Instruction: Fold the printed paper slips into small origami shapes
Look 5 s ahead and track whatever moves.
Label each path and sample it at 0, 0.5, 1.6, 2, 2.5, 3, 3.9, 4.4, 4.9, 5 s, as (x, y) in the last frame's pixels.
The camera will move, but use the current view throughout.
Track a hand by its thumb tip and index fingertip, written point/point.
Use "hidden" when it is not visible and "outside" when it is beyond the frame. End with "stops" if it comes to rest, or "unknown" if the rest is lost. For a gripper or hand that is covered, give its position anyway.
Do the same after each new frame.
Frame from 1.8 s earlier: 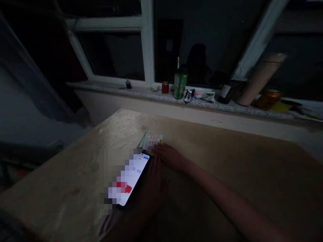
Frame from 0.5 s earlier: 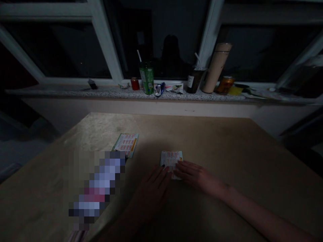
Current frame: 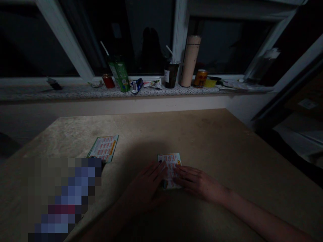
left hand: (167, 198)/(169, 172) (170, 207)/(174, 171) (162, 192)/(162, 159) (174, 212)/(177, 173) (174, 209)/(175, 171) unknown
right hand: (184, 190)/(173, 181) (186, 197)/(177, 187) (176, 164)/(169, 161) (175, 163)/(168, 160) (173, 162)/(166, 158) (172, 163)/(166, 158) (173, 164)/(166, 159) (173, 165)/(166, 159) (173, 164)/(166, 158) (174, 164)/(166, 157)

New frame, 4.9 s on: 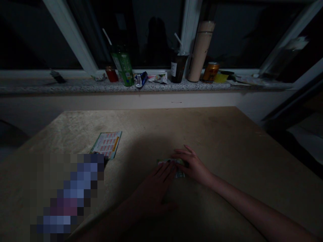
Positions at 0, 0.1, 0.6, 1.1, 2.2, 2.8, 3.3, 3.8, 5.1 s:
printed paper slip: (172, 168) (171, 168) (171, 167) (171, 167) (170, 168) (170, 167) (171, 169) (170, 170) (169, 174)
left hand: (179, 208)/(178, 170) (178, 209)/(178, 170) (179, 208)/(179, 169) (178, 207)/(179, 170) (169, 219)/(170, 178) (172, 218)/(172, 179) unknown
right hand: (178, 164)/(170, 157) (179, 164)/(171, 156) (187, 198)/(175, 177) (189, 198)/(176, 177) (185, 199)/(174, 175) (179, 208)/(171, 176) (187, 201)/(177, 174) (188, 202)/(178, 175) (180, 197)/(169, 174)

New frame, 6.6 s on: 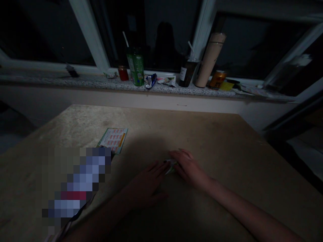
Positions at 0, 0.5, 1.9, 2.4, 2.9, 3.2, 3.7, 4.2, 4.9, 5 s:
left hand: (167, 197)/(173, 171) (168, 195)/(172, 172) (175, 199)/(177, 167) stops
right hand: (174, 166)/(168, 155) (176, 162)/(175, 161) (174, 158)/(174, 159) (175, 157)/(176, 158) (176, 157)/(176, 157) (175, 157)/(176, 158) (182, 180)/(176, 167) (185, 188)/(178, 170) (182, 185)/(176, 170) (183, 185)/(176, 170)

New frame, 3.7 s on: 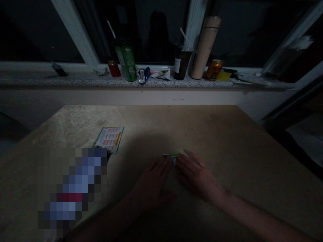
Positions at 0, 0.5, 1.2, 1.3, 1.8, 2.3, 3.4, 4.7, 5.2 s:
left hand: (175, 197)/(174, 163) (176, 199)/(177, 166) (176, 201)/(176, 166) (177, 201)/(176, 166) (172, 197)/(170, 167) (172, 202)/(170, 168) (167, 193)/(170, 169) (167, 187)/(169, 168) (166, 165)/(167, 151)
right hand: (180, 174)/(174, 163) (183, 183)/(176, 165) (181, 180)/(174, 165) (181, 180)/(173, 165) (179, 181)/(174, 166) (172, 184)/(169, 165) (176, 183)/(171, 166) (180, 173)/(178, 164) (181, 170)/(179, 167)

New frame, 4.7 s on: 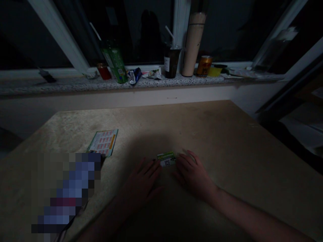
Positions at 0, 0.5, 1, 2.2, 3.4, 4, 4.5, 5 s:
left hand: (162, 187)/(164, 168) (161, 165)/(162, 151) (161, 171)/(170, 162) (157, 167)/(162, 160) (164, 194)/(166, 166) (165, 196)/(167, 167) stops
right hand: (174, 172)/(173, 163) (176, 169)/(174, 166) (174, 174)/(169, 157) (178, 169)/(171, 160) (177, 171)/(168, 162) (176, 170)/(168, 163) (167, 162)/(168, 159) (165, 156)/(167, 158)

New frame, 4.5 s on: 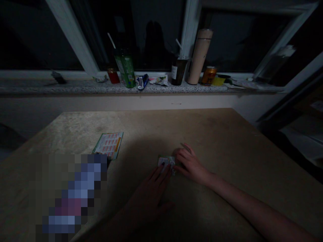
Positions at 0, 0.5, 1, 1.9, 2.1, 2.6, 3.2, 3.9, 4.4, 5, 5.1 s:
right hand: (173, 167)/(174, 164) (171, 161)/(173, 163) (169, 159)/(173, 160) (169, 160)/(172, 159) (169, 159)/(172, 158) (170, 158)/(171, 157) (172, 159)/(171, 158) (179, 194)/(173, 168) (179, 191)/(172, 170) (181, 182)/(175, 167) (182, 181)/(176, 166)

